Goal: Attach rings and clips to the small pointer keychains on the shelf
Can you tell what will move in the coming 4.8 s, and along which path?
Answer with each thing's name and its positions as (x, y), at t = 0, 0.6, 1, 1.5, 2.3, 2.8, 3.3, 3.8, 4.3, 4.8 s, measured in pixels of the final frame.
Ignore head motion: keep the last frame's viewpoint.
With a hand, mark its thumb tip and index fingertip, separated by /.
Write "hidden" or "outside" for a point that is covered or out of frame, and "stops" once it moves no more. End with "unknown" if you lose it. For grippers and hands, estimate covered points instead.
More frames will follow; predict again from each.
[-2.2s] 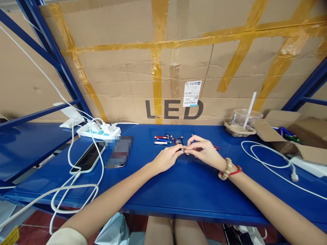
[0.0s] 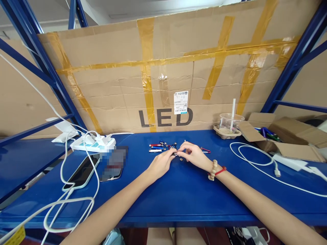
black pointer keychain: (174, 154) (161, 146) (162, 147) (163, 148) stops
left hand: (174, 156)/(178, 153) (164, 145)/(165, 144) (165, 147)/(167, 145) (166, 148)/(168, 146) (168, 148)/(169, 146) (170, 146)/(168, 146) (171, 146)/(169, 147) (171, 147)/(169, 147) (169, 145)/(167, 145) (169, 145)/(167, 145)
right hand: (177, 153)/(179, 154) (176, 159)/(174, 147) (180, 151)/(181, 153) (180, 153)/(181, 155) (182, 152)/(182, 155) (179, 151)/(178, 152) (177, 154)/(176, 153) (176, 153)/(170, 151) (178, 149)/(173, 149) (176, 149)/(172, 149)

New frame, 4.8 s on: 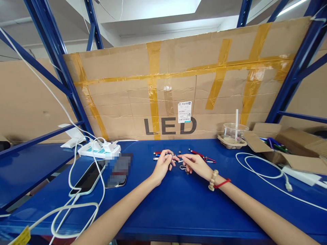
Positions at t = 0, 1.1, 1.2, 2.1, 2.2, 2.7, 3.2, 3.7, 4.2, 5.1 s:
black pointer keychain: (170, 156) (175, 161) (175, 161) (173, 158) (173, 158) (173, 169) (174, 171) (178, 161) (181, 166) (175, 161)
black carabiner clip: (180, 159) hidden hidden (184, 157) (184, 157) (190, 160) (191, 159) (196, 156) (194, 155) (192, 157)
left hand: (174, 153)/(172, 154) (178, 157)/(177, 157) (178, 158)/(178, 157) (176, 155)/(173, 156) (176, 155)/(173, 156) (180, 159)/(179, 160) (182, 161)/(181, 163) (180, 160)/(179, 161) (182, 165)/(184, 161) (177, 161)/(181, 160)
right hand: (181, 158)/(176, 157) (179, 168)/(181, 172) (180, 169)/(181, 173) (184, 156)/(184, 161) (185, 154)/(187, 162) (180, 162)/(182, 160) (179, 164)/(180, 160) (180, 162)/(190, 161) (180, 163)/(191, 161) (186, 149)/(186, 158)

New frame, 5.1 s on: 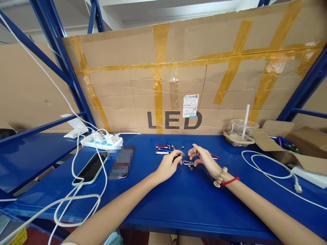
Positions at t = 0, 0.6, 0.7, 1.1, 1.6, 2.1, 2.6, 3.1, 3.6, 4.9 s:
black pointer keychain: (179, 156) (176, 153) (175, 152) (175, 153) (174, 152) (173, 153) (177, 154) (183, 160) (180, 158) (181, 157)
black carabiner clip: (197, 153) hidden hidden hidden (180, 171) (179, 163) (185, 155) (188, 159) (185, 158) (188, 159)
left hand: (181, 156)/(184, 155) (178, 149)/(180, 152) (177, 149)/(179, 152) (176, 150)/(179, 151) (173, 148)/(176, 148) (174, 148)/(177, 150) (177, 152)/(181, 152) (183, 158)/(187, 162) (180, 156)/(182, 161) (181, 156)/(184, 157)
right hand: (191, 144)/(190, 154) (188, 149)/(185, 153) (189, 148)/(185, 153) (187, 150)/(183, 153) (183, 175)/(180, 170) (182, 166)/(181, 168) (186, 155)/(186, 157) (186, 156)/(185, 159) (183, 160)/(180, 159) (184, 160)/(182, 162)

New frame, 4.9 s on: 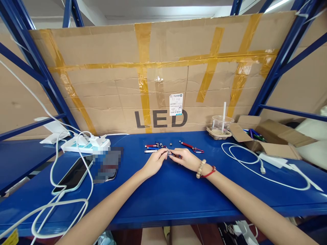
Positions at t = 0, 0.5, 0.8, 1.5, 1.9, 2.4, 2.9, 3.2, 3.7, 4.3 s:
black pointer keychain: (168, 154) (168, 156) (169, 155) (166, 155) (165, 158) (164, 160) (167, 158) (168, 158) (171, 162) (170, 155)
black carabiner clip: (175, 155) (175, 157) (176, 156) (170, 149) (169, 148) (169, 152) hidden hidden hidden hidden
left hand: (167, 152)/(171, 154) (168, 154)/(172, 157) (169, 153)/(172, 158) (172, 150)/(172, 155) (170, 149)/(170, 154) (171, 151)/(169, 155) (173, 154)/(172, 158) (173, 156)/(169, 157) (173, 164)/(175, 164) (171, 156)/(174, 157)
right hand: (170, 156)/(170, 158) (170, 157)/(171, 161) (170, 156)/(169, 159) (173, 150)/(167, 149) (173, 149)/(167, 147) (172, 154)/(167, 149) (172, 158)/(169, 156) (173, 158)/(171, 157) (174, 163)/(177, 156) (174, 155)/(171, 153)

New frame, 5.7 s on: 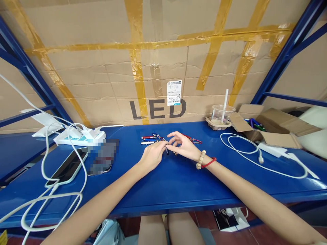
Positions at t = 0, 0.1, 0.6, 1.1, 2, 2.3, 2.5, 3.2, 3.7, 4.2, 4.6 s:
left hand: (164, 147)/(168, 146) (165, 147)/(170, 145) (166, 147)/(169, 148) (168, 149)/(170, 151) (167, 152)/(163, 140) (166, 152)/(164, 139) (166, 155)/(164, 141) (167, 144)/(166, 140) (168, 148)/(167, 156) (168, 151)/(168, 156) (169, 150)/(170, 155)
right hand: (167, 146)/(167, 139) (166, 145)/(164, 137) (167, 146)/(160, 142) (168, 146)/(162, 144) (162, 154)/(172, 159) (162, 153)/(165, 158) (162, 152)/(159, 148) (164, 148)/(163, 153) (166, 148)/(162, 141) (166, 146)/(164, 136) (176, 135)/(170, 127)

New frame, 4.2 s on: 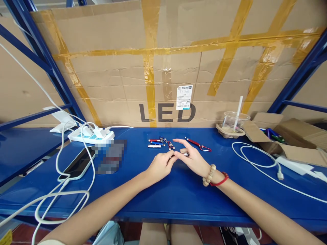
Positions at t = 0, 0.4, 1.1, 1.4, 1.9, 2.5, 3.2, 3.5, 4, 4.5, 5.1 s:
left hand: (176, 156)/(176, 162) (177, 155)/(178, 161) (176, 157)/(178, 161) (179, 158)/(180, 165) (179, 160)/(174, 161) (161, 138)/(165, 142) stops
right hand: (175, 152)/(173, 141) (186, 141)/(180, 132) (176, 149)/(172, 141) (174, 151)/(181, 167) (173, 152)/(174, 163) (172, 151)/(171, 154) (173, 150)/(172, 155) (173, 150)/(172, 156) (174, 150)/(172, 156) (173, 151)/(172, 157) (173, 153)/(171, 156)

